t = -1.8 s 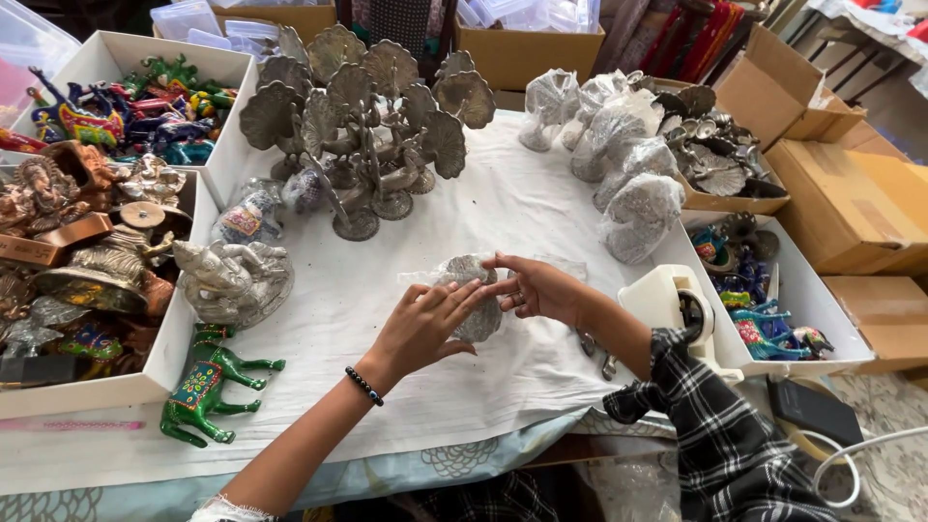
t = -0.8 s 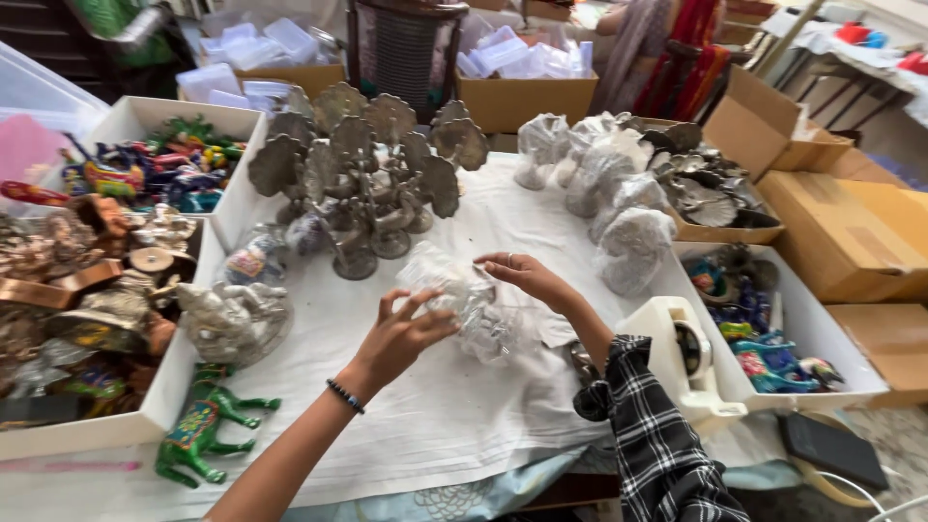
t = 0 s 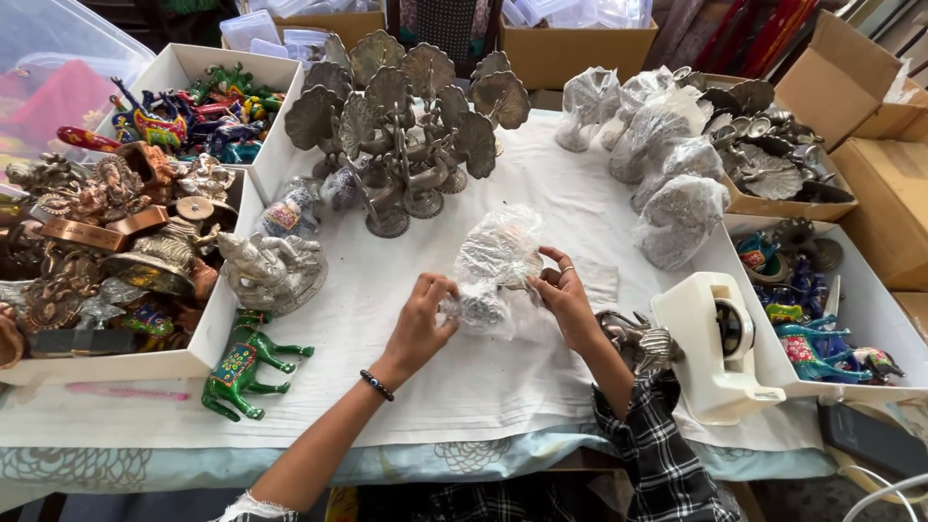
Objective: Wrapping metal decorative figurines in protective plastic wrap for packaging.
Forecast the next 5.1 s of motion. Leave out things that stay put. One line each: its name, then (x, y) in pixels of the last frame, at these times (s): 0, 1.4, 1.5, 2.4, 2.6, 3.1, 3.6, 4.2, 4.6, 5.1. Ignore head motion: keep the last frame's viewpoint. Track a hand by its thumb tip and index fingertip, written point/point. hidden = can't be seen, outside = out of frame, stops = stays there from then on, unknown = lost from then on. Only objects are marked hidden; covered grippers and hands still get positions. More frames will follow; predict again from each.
silver metal peacock figurine: (496, 270) (516, 288) (516, 289) (521, 285) (518, 285) (517, 290) (516, 285) (523, 282) (533, 280) (535, 284)
clear plastic bag: (497, 267) (516, 291) (516, 292) (524, 292) (522, 294) (518, 291) (517, 290) (523, 282) (532, 286) (536, 293)
left hand: (460, 320)/(451, 290) (485, 335)/(478, 325) (484, 335)/(479, 326) (492, 360)/(492, 345) (503, 353)/(491, 337) (487, 340)/(480, 331) (485, 338)/(485, 325) (496, 347)/(499, 341) (481, 347)/(498, 333) (499, 321)/(509, 324)
right hand: (527, 278)/(536, 251) (537, 283)/(540, 282) (541, 280)/(542, 281) (566, 344)/(565, 332) (572, 342)/(570, 330) (545, 370)/(530, 352) (523, 336)/(503, 318) (513, 358)/(498, 326) (515, 339)/(515, 336) (563, 300)/(562, 293)

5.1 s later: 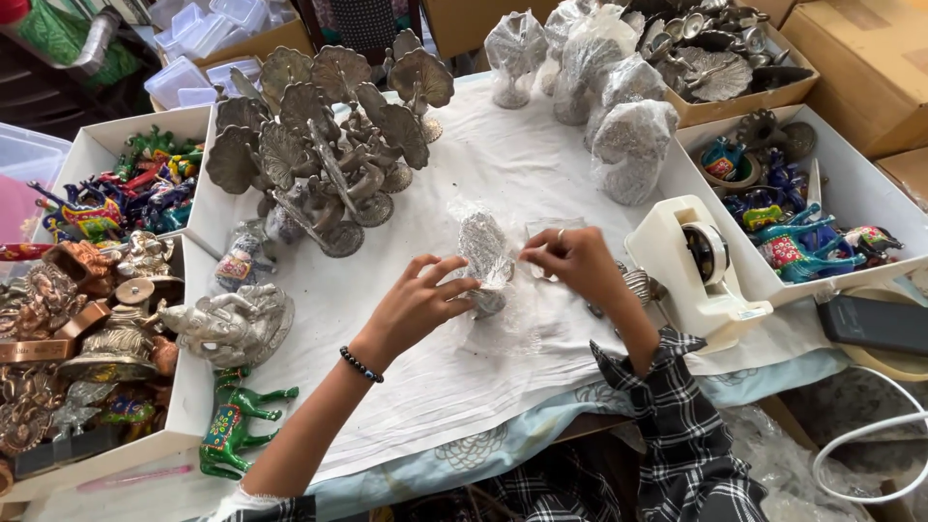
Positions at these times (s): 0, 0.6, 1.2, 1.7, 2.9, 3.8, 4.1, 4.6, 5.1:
silver metal peacock figurine: (486, 261) (453, 256) (432, 258) (426, 257) (429, 258) (430, 251) (437, 244) (449, 241) (451, 245)
clear plastic bag: (489, 270) (459, 258) (432, 251) (424, 249) (424, 248) (426, 241) (434, 236) (447, 234) (449, 238)
left hand: (459, 308)/(470, 307) (428, 311)/(432, 306) (422, 319)/(434, 311) (425, 320)/(433, 318) (440, 320)/(452, 313) (455, 303)/(456, 293) (463, 304)/(466, 295) (473, 303)/(475, 292) (474, 305)/(472, 297)
right hand: (517, 269)/(517, 262) (529, 282)/(524, 273) (499, 318)/(485, 304) (473, 327)/(460, 323) (480, 318)/(468, 319) (479, 332)/(470, 324) (476, 309)/(477, 300) (501, 285)/(514, 283) (746, 286)/(753, 276)

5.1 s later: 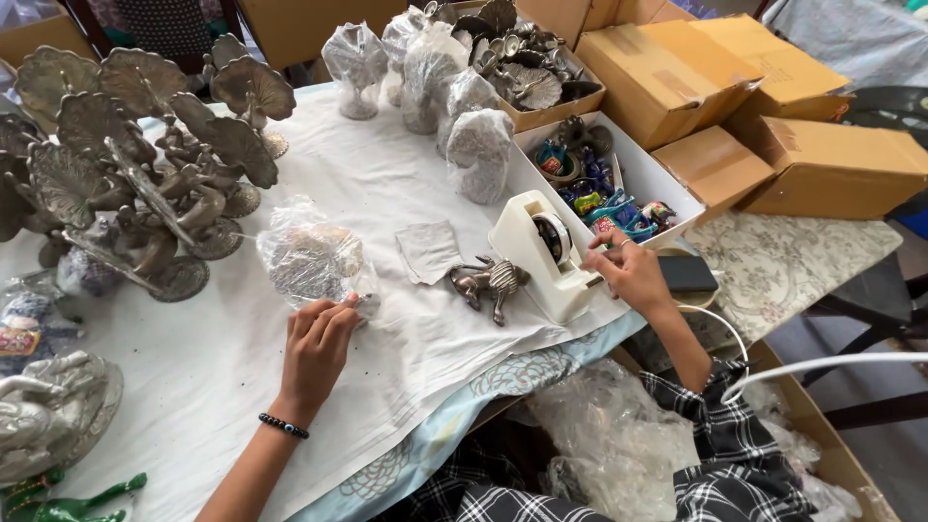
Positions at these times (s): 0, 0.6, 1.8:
right hand: (586, 253)/(590, 243) (605, 270)/(612, 251) (370, 337)/(340, 300)

